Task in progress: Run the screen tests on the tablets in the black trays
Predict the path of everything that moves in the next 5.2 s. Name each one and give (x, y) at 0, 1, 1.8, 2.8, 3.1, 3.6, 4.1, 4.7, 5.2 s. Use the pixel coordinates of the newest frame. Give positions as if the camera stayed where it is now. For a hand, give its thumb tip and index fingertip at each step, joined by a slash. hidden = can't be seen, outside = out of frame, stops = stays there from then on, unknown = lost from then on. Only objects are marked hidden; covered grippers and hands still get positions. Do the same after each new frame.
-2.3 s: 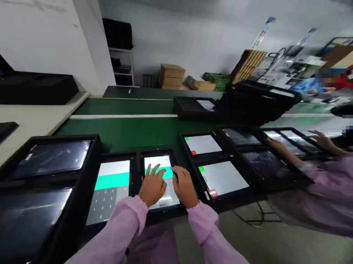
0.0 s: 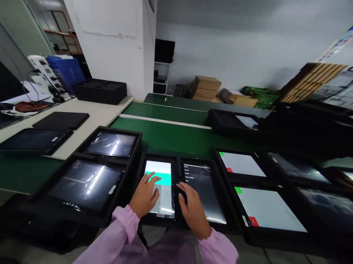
left hand: (155, 188)/(162, 180) (140, 192)/(146, 180) (141, 194)/(146, 180) (145, 173)/(147, 164) (146, 175)/(150, 167) (150, 175)/(152, 166) (173, 221)/(183, 203) (153, 182)/(154, 174) (147, 167)/(148, 159)
right hand: (183, 193)/(180, 183) (168, 190)/(162, 183) (170, 185)/(166, 178) (213, 179)/(209, 174) (220, 181)/(217, 176) (221, 181)/(217, 175) (218, 185)/(213, 178) (215, 180)/(212, 173) (214, 178)/(212, 171)

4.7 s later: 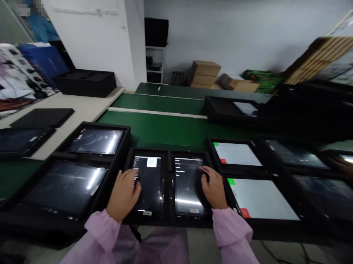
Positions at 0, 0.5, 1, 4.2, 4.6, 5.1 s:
black foam tray with two tablets: (84, 158) (84, 158) (84, 158) (117, 167) (139, 166) (148, 174)
left hand: (138, 182)/(140, 172) (134, 165)/(135, 156) (134, 168)/(139, 161) (93, 258)/(92, 235) (87, 176)/(90, 172) unknown
right hand: (205, 175)/(203, 168) (204, 173)/(203, 165) (203, 175)/(199, 170) (178, 188)/(178, 184) (184, 177)/(187, 171) (193, 190)/(194, 177)

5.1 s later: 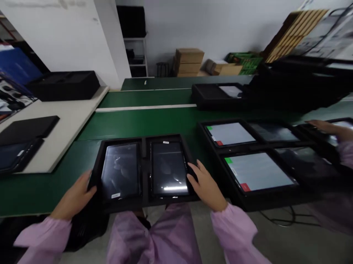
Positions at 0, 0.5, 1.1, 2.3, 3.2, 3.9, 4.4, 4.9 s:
black foam tray with two tablets: (146, 170) (146, 177) (144, 178) (144, 178) (144, 178) (143, 174) stops
right hand: (190, 177)/(190, 165) (178, 161)/(182, 156) (159, 147)/(166, 147) unknown

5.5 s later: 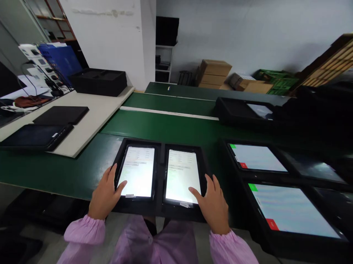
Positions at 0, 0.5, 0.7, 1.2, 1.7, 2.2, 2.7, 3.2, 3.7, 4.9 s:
left hand: (124, 179)/(116, 164) (123, 178)/(114, 164) (116, 179)/(112, 166) (142, 191)/(147, 182) (139, 187)/(143, 175) (141, 188)/(146, 177) (141, 188)/(146, 176) (140, 185)/(144, 174) (179, 168)/(181, 158) (175, 169)/(182, 160)
right hand: (193, 186)/(206, 176) (195, 185)/(207, 176) (196, 188)/(202, 175) (194, 192)/(194, 182) (194, 191)/(193, 181) (172, 192)/(168, 183) (189, 189)/(186, 181) (198, 184)/(195, 176) (203, 170)/(199, 164) (202, 171)/(199, 165)

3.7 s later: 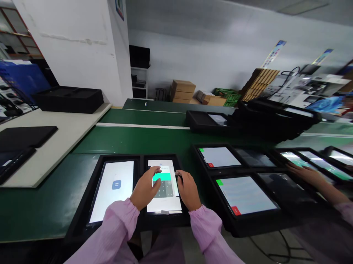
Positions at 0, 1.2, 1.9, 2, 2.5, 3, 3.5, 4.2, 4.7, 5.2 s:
left hand: (158, 180)/(159, 169) (156, 181)/(161, 172) (162, 187)/(169, 175) (163, 187)/(170, 176) (166, 188)/(173, 177) (150, 184)/(157, 174) (143, 195)/(152, 184) (111, 193)/(116, 179) (115, 197)/(125, 186) (94, 209)/(102, 194)
right hand: (180, 178)/(176, 172) (179, 179)/(177, 173) (180, 177)/(176, 174) (180, 177)/(176, 173) (179, 178)/(175, 172) (172, 185)/(167, 179) (174, 183)/(169, 177) (167, 185)/(161, 178) (135, 188)/(127, 182) (137, 189)/(130, 184)

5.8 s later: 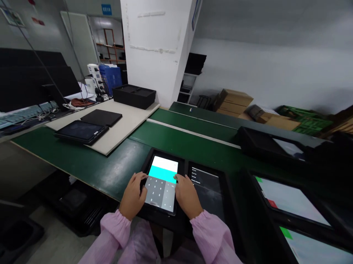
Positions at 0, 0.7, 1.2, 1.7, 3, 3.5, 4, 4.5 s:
left hand: (141, 187)/(147, 176) (147, 192)/(154, 179) (145, 189)/(152, 178) (148, 180)/(152, 167) (167, 191)/(178, 184) (153, 182)/(163, 173) (152, 185)/(162, 177) (163, 181)/(172, 175)
right hand: (180, 185)/(172, 177) (176, 186)/(169, 178) (174, 185)/(168, 177) (225, 187)/(222, 179) (228, 188)/(224, 181) stops

